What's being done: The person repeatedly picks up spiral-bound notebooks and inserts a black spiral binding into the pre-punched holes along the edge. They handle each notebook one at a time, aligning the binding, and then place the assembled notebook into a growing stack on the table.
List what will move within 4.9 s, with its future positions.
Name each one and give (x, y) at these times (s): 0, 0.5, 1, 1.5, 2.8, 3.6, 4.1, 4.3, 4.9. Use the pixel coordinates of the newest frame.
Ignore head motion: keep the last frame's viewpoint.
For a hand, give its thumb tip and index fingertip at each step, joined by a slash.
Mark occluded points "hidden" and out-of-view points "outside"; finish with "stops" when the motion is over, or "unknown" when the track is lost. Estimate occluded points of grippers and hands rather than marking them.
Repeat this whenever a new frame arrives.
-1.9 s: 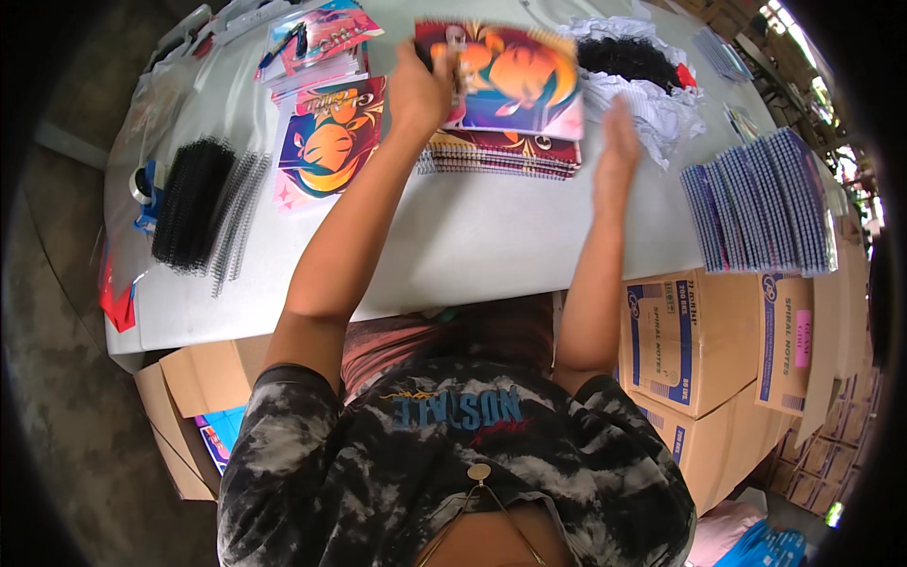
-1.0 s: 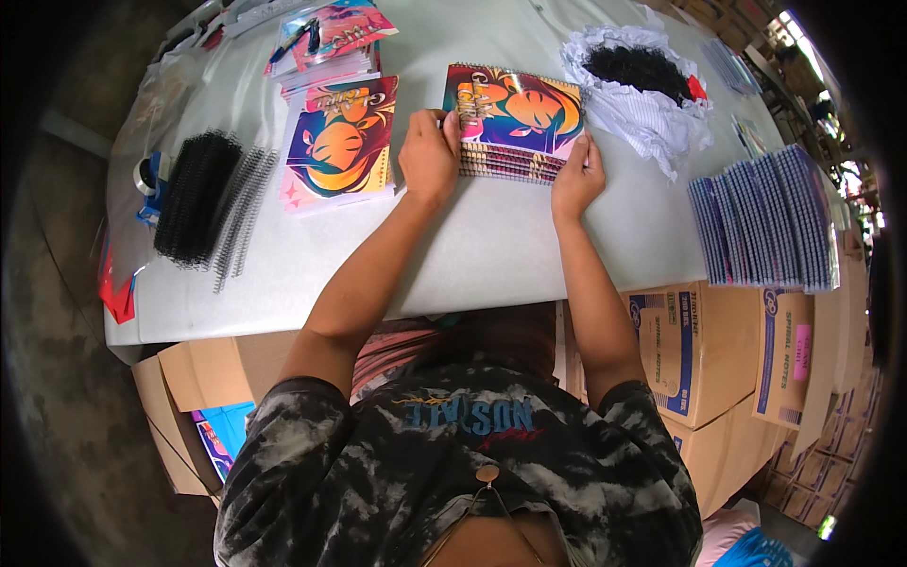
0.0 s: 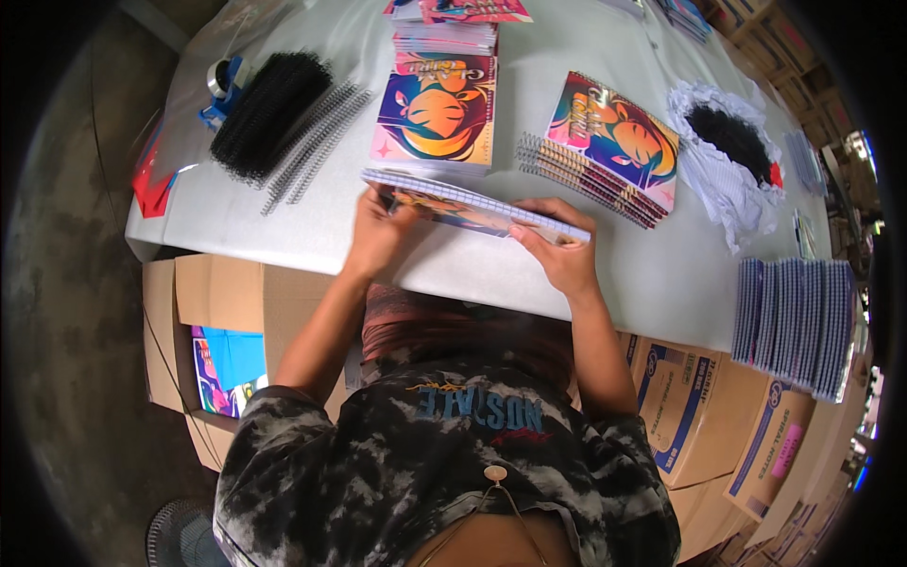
Glam Girl notebook with blue-pink back: (475, 207) (471, 219) (492, 187) (490, 190) (477, 208) (466, 221) (462, 228) (434, 239) (433, 251)
black spiral binding coil: hidden (311, 146) (321, 138) (345, 139) (340, 148) (362, 168) (351, 157) (272, 191) (360, 201)
left hand: (411, 216)/(416, 186) (333, 164)/(321, 152) (371, 133)/(381, 151) (384, 130)/(382, 135) (368, 184)/(378, 146) (348, 201)/(362, 155) (412, 278)/(398, 194) (391, 218)/(304, 120) (395, 263)/(329, 178)
right hand: (520, 229)/(519, 208) (519, 238)/(515, 201) (542, 198)/(543, 171) (542, 207)/(542, 181) (526, 231)/(523, 205) (523, 246)/(508, 220) (511, 256)/(497, 230) (479, 268)/(474, 240) (474, 271)/(461, 244)

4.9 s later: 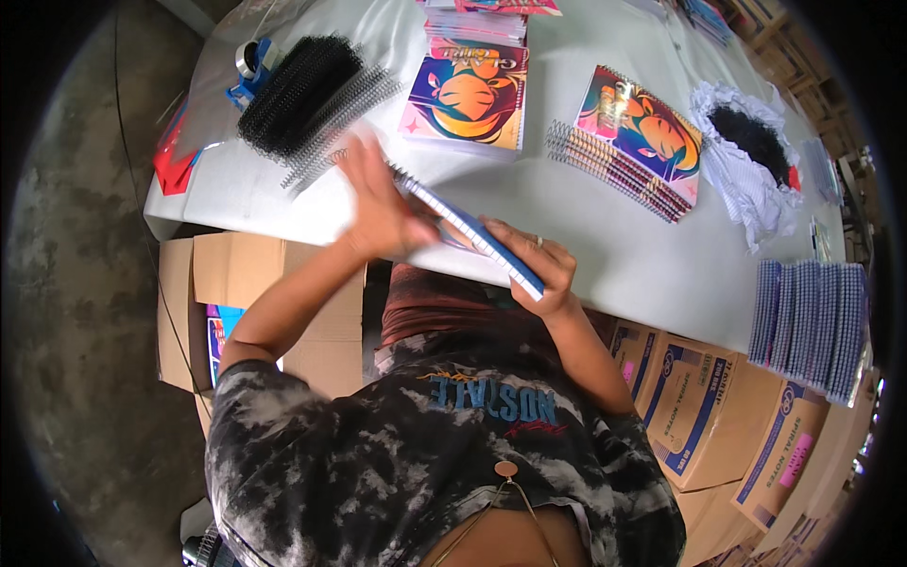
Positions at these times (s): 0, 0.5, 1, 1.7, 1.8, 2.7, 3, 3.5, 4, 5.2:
Glam Girl notebook with blue-pink back: (465, 230) (463, 232) (475, 213) (474, 223) (481, 194) (488, 172) (617, 206) (600, 238) (678, 125) (645, 127)
Glam Girl notebook with blue-pink back: (468, 94) (468, 94) (468, 94) (468, 94) (468, 94) (468, 94) (468, 94) (468, 94) (468, 94) (515, 176)
black spiral binding coil: (394, 174) (408, 192) (391, 163) (452, 203) (427, 146) (472, 148) (586, 201) (624, 189) (642, 141) (630, 159)
left hand: (426, 239)/(364, 150) (458, 209)/(352, 119) (457, 288)/(439, 196) (460, 219)/(421, 102) (480, 270)/(469, 176) (514, 317)/(521, 232) (551, 205)/(564, 167) (577, 157)/(584, 143) (589, 114)/(569, 86) (424, 149)/(401, 87)
right hand: (506, 249)/(495, 221) (501, 243)/(484, 224) (504, 232)/(493, 204) (489, 224)/(481, 194) (489, 227)/(486, 188) (499, 224)/(514, 183) (549, 278)/(592, 158) (586, 182)/(602, 170) (696, 182)/(720, 191) (588, 208)/(584, 177)

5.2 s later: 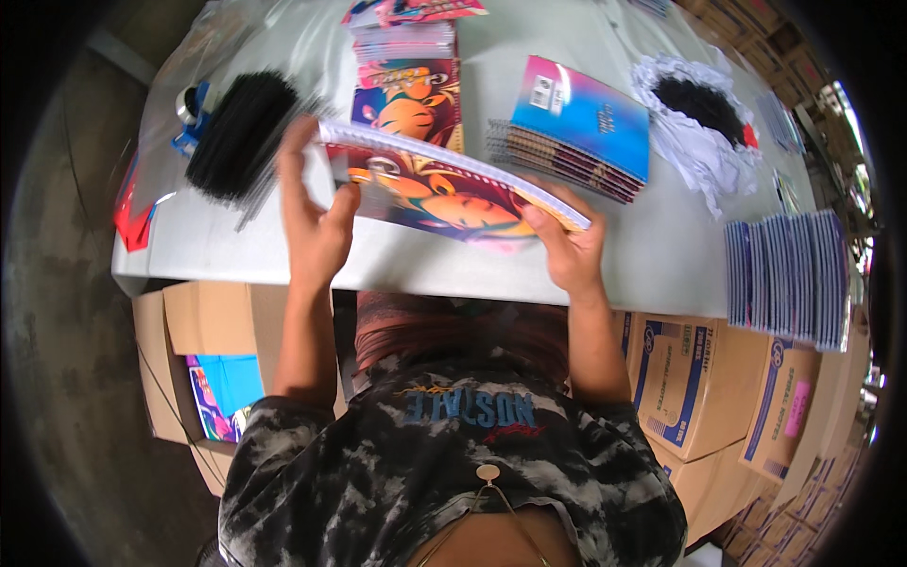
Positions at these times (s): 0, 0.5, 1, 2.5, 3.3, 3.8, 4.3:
Glam Girl notebook with blue-pink back: (453, 187) (485, 196) (482, 196) (470, 203) (460, 216) (442, 227) (425, 248)
black spiral binding coil: hidden (283, 148) (307, 112) (339, 152) (364, 168) (305, 165) (315, 198)
left hand: (356, 180)/(324, 122) (306, 140)/(291, 129) (293, 117)/(311, 115) (360, 143)/(358, 147) (352, 186)/(361, 154) (394, 254)/(360, 170) (328, 228)/(222, 148)
right hand: (525, 209)/(517, 179) (538, 214)/(540, 186) (533, 217)/(534, 188) (523, 225)/(517, 199) (513, 235)/(500, 209) (492, 247)/(476, 222) (465, 270)/(458, 241)

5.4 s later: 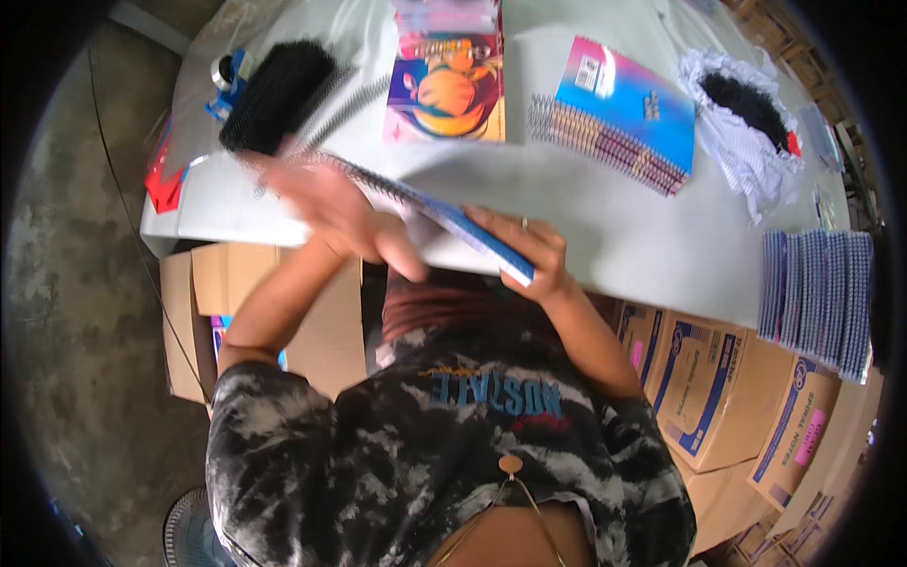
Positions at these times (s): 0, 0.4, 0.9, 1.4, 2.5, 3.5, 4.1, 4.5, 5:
Glam Girl notebook with blue-pink back: (453, 224) (442, 236) (456, 204) (422, 185) (526, 228) (633, 92) stops
Glam Girl notebook with blue-pink back: (446, 88) (446, 88) (446, 88) (446, 88) (446, 88) (446, 88) (462, 82) (452, 93) (487, 167)
black spiral binding coil: (361, 174) (284, 173) (396, 172) (365, 153) (542, 146) (617, 126) stops
left hand: (425, 254)/(387, 160) (418, 240)/(335, 125) (442, 172)/(380, 80) (458, 291)/(440, 207) (517, 145)/(523, 135) (580, 38)/(561, 29) (458, 116)/(463, 80) (434, 137)/(443, 107) (404, 153)/(403, 104)
right hand: (495, 235)/(478, 206) (465, 240)/(452, 210) (480, 210)/(466, 176) (464, 218)/(450, 179) (545, 158)/(542, 159) (708, 149)/(704, 134) (698, 170)/(725, 181) (475, 164)/(487, 136) (567, 208)/(564, 182)

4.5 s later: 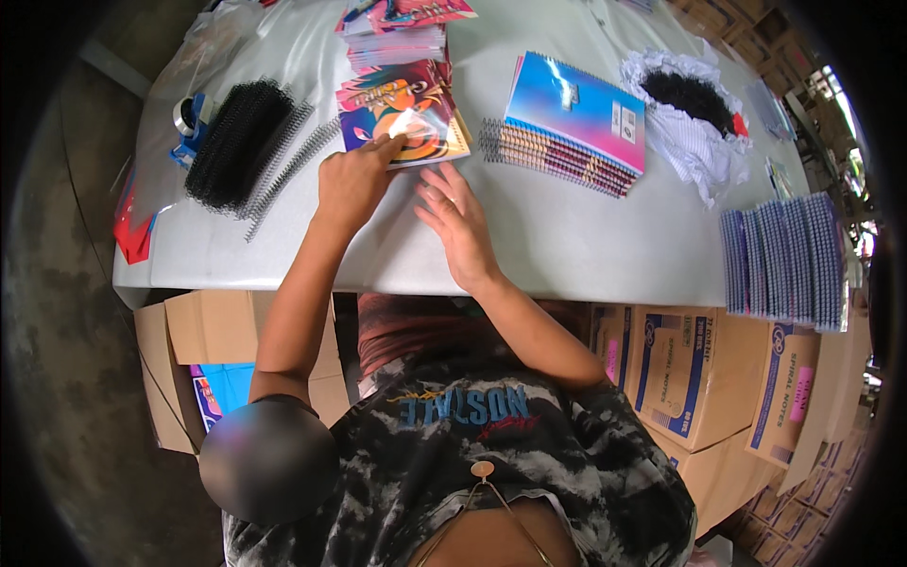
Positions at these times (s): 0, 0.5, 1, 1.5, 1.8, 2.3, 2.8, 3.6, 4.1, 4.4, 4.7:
Glam Girl notebook with blue-pink back: (405, 128) (443, 196) (436, 211) (462, 192) (466, 193) (458, 195) (455, 197) (449, 221) (435, 238) (418, 252) (418, 255)
black spiral binding coil: hidden hidden (278, 173) (291, 114) (316, 145) (330, 135) (332, 135) (350, 168) (322, 177) (301, 192) (303, 203)
left hand: (391, 171)/(397, 141) (365, 190)/(360, 142) (325, 158)/(324, 143) (298, 116)/(304, 114) (356, 146)/(358, 162) (357, 147)/(356, 155) (354, 154)/(351, 160) (352, 170)/(355, 144) (379, 221)/(320, 178) (385, 274)/(336, 215) (350, 256)/(253, 178)
right hand: (433, 194)/(441, 165) (523, 225)/(518, 201) (506, 232)/(501, 211) (521, 201)/(521, 175) (519, 202)/(517, 176) (512, 209)/(509, 183) (507, 215)/(503, 190) (496, 234)/(486, 206) (486, 247)/(471, 227) (473, 257)/(456, 236) (468, 262)/(449, 240)

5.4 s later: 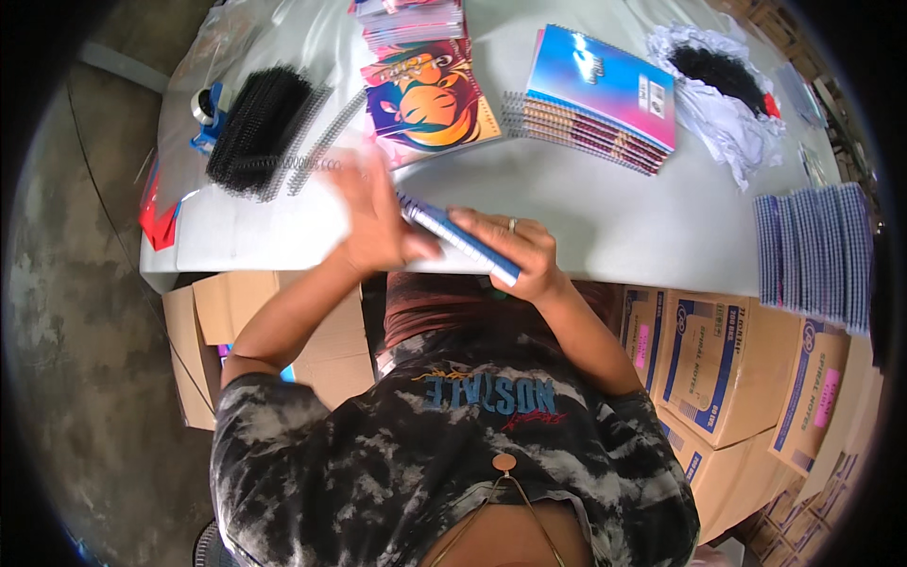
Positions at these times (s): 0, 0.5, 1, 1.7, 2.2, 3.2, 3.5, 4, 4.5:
Glam Girl notebook with blue-pink back: (446, 232) (440, 225) (432, 203) (442, 228) (417, 201) (525, 246) (527, 228) (582, 143) (607, 82)
black spiral binding coil: (323, 166) (403, 209) (363, 165) (389, 184) (374, 175) (520, 162) (521, 145) (649, 195) (594, 118)
left hand: (441, 245)/(370, 160) (456, 292)/(415, 184) (450, 306)/(459, 237) (480, 253)/(419, 148) (486, 321)/(488, 248) (472, 160)/(484, 155) (499, 154)/(508, 143) (498, 77)/(452, 22) (553, 72)/(531, 69)
right hand: (476, 243)/(460, 218) (465, 226)/(446, 200) (469, 221)/(451, 192) (452, 237)/(436, 203) (448, 238)/(442, 200) (497, 191)/(502, 134) (523, 161)/(523, 151) (680, 121)/(689, 110) (668, 121)/(679, 118)

